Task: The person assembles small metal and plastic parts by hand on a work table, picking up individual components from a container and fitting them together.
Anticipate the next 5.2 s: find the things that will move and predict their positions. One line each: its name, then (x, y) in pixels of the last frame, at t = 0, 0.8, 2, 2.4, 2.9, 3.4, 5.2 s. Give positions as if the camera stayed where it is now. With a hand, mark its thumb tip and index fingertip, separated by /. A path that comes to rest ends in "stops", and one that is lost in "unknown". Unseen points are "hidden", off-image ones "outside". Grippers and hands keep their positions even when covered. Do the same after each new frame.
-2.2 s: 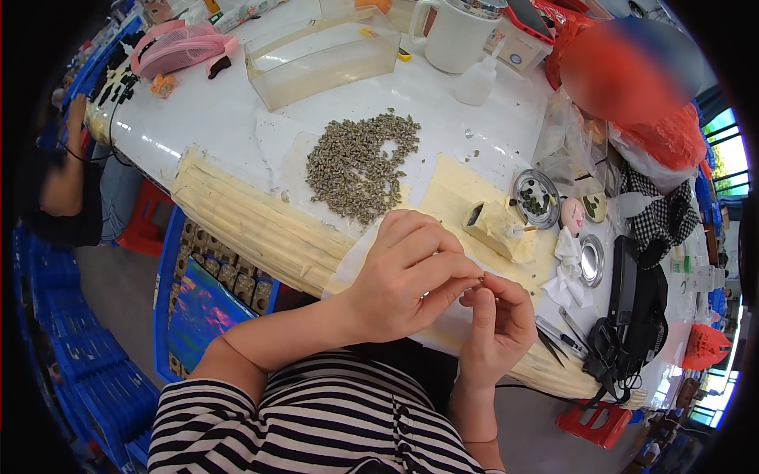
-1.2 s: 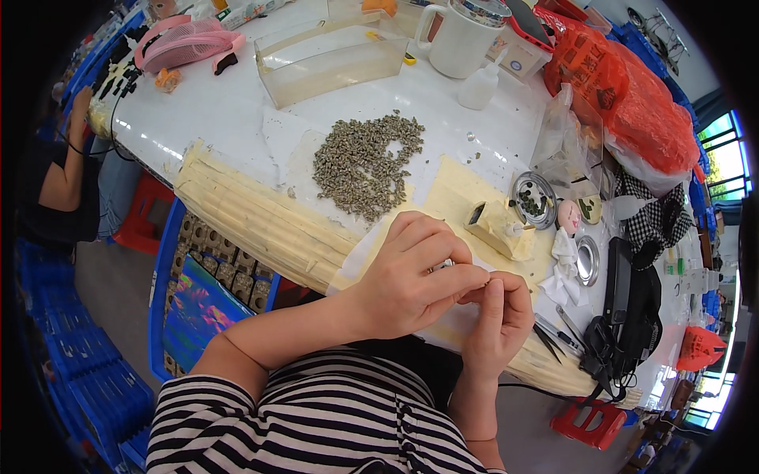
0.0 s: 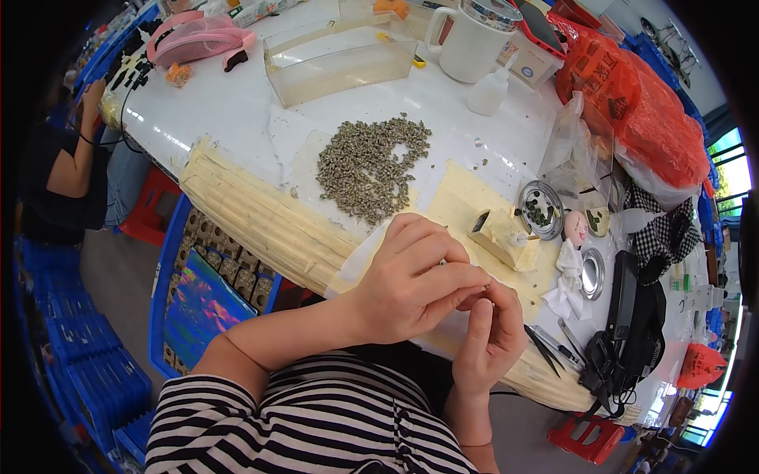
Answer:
small metal part: (487, 288) (489, 289) (484, 283) (480, 278) (476, 273) (477, 274) (469, 282)
left hand: (471, 289)/(480, 277) (474, 291)/(480, 281) (470, 288)/(476, 275) (468, 281)/(471, 271) (464, 274)/(468, 265) (463, 276)/(466, 266) unknown
right hand: (476, 300)/(477, 280) (482, 297)/(481, 279) (487, 304)/(487, 282) (482, 301)/(485, 272) (465, 299)/(479, 271) (466, 299)/(478, 274) (465, 287)/(480, 280)

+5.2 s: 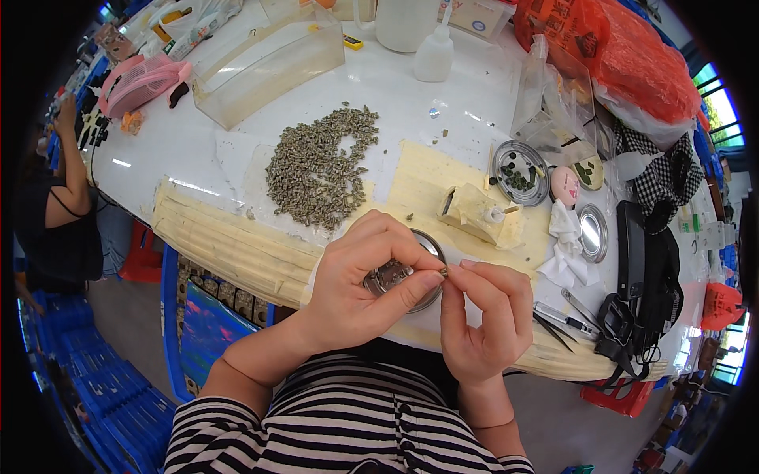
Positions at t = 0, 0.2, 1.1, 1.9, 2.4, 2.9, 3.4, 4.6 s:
small metal part: (410, 217) (410, 217) (410, 217) (410, 217) (408, 211) (442, 271) (452, 288) (452, 280)
right hand: (443, 278)/(454, 270) (444, 278)/(455, 267) (446, 282)/(460, 274) (446, 284)/(458, 276) (445, 284)/(457, 276) (443, 283)/(452, 276) (451, 286)/(456, 288) (448, 290)/(447, 274)

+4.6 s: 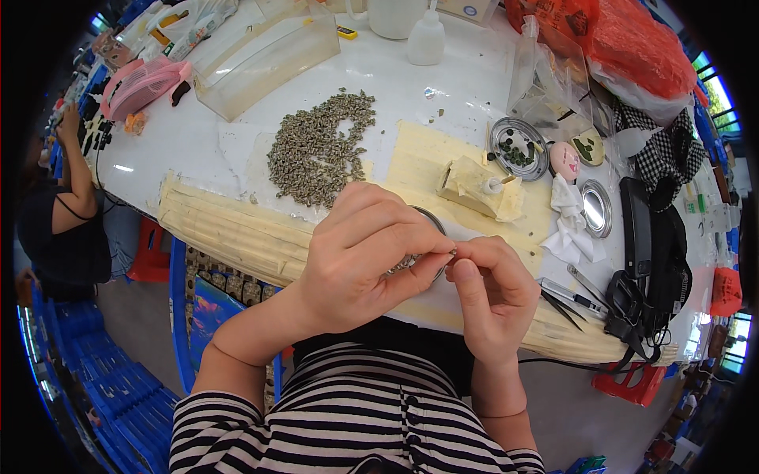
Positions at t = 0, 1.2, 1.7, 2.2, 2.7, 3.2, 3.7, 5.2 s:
small metal part: (453, 252) (451, 256) (453, 264) (454, 265) (457, 262) (457, 263) (418, 244) hidden
left hand: (433, 254)/(441, 242) (434, 261)/(438, 252) (434, 264)/(434, 259) (438, 269)/(440, 261) (440, 266)/(448, 254) (439, 269)/(446, 257) (401, 249)/(403, 238) (298, 168)/(296, 147)
right hand: (450, 264)/(449, 248) (451, 262)/(461, 252) (447, 264)/(460, 254) (452, 264)/(458, 257) (457, 260)/(461, 261) (461, 258)/(456, 260) outside (421, 379)/(405, 359)

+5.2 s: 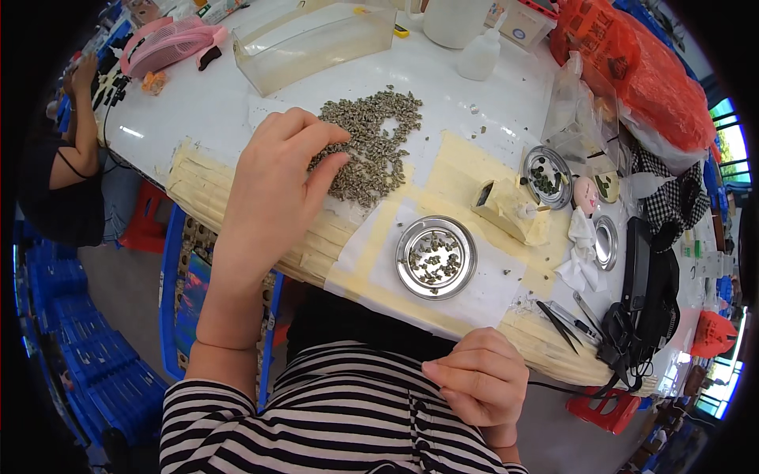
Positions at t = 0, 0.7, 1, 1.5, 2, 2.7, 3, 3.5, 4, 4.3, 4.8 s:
small metal part: hidden hidden hidden (423, 217) (467, 250) (473, 258) (470, 253) (474, 265) (473, 259) (472, 260) (471, 252)
left hand: (335, 159)/(337, 137) (350, 188)/(359, 171) (353, 176)/(362, 150) (408, 216)/(430, 196) (449, 257)/(469, 193) (451, 266)/(460, 251) (452, 258)/(462, 245) (455, 267)/(469, 252) (452, 262)/(467, 247) (452, 264)/(466, 249) (453, 254)/(462, 244)
right hand: (433, 387)/(425, 366) (419, 375)/(411, 352) (417, 372)/(408, 348) (450, 321)/(454, 295) (469, 259)/(480, 246) (472, 266)/(486, 250) (471, 268)/(480, 248) (478, 272)/(473, 263) (479, 274)/(484, 261) (482, 270)/(482, 258) (551, 238)/(568, 218)

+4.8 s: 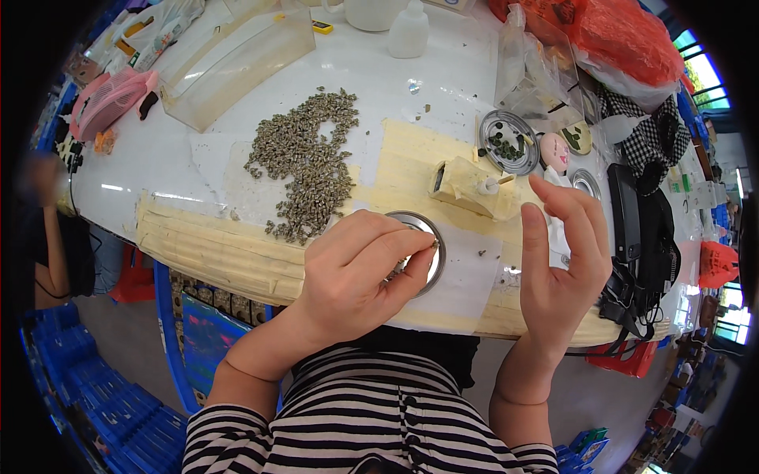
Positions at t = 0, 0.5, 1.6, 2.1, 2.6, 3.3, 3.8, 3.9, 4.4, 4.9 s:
small metal part: (435, 243) (432, 245) hidden (438, 247) (438, 248) (433, 247) (432, 247) (432, 248) (434, 248) (440, 260)
glue needle with taped handle: (504, 180) (509, 189) (469, 243) (470, 243) (471, 243) (519, 187) (516, 226) (498, 238) (504, 184) (504, 188)
right hand: (521, 210)/(535, 185) (519, 194)/(528, 185) (476, 236)/(489, 236) (477, 234)/(493, 238) (476, 232)/(495, 242) (526, 182)/(541, 193) (522, 214)/(533, 224) (509, 223)/(518, 232) (514, 183)/(531, 185) (441, 262)/(440, 254)

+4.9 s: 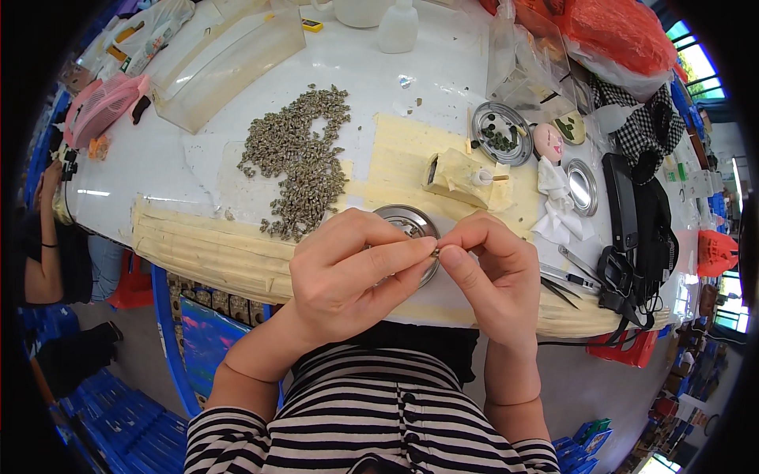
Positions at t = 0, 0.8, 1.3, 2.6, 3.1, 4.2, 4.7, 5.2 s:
glue needle with taped handle: (498, 178) (498, 178) (498, 178) (498, 178) (496, 179) (465, 245) (466, 244) (524, 197)
right hand: (436, 255)/(436, 246) (438, 259)/(443, 241) (439, 262)/(442, 235) (458, 248)/(467, 225) (500, 185)/(514, 175) (468, 239)/(487, 234) (470, 235)/(490, 233) (532, 191)/(540, 201)

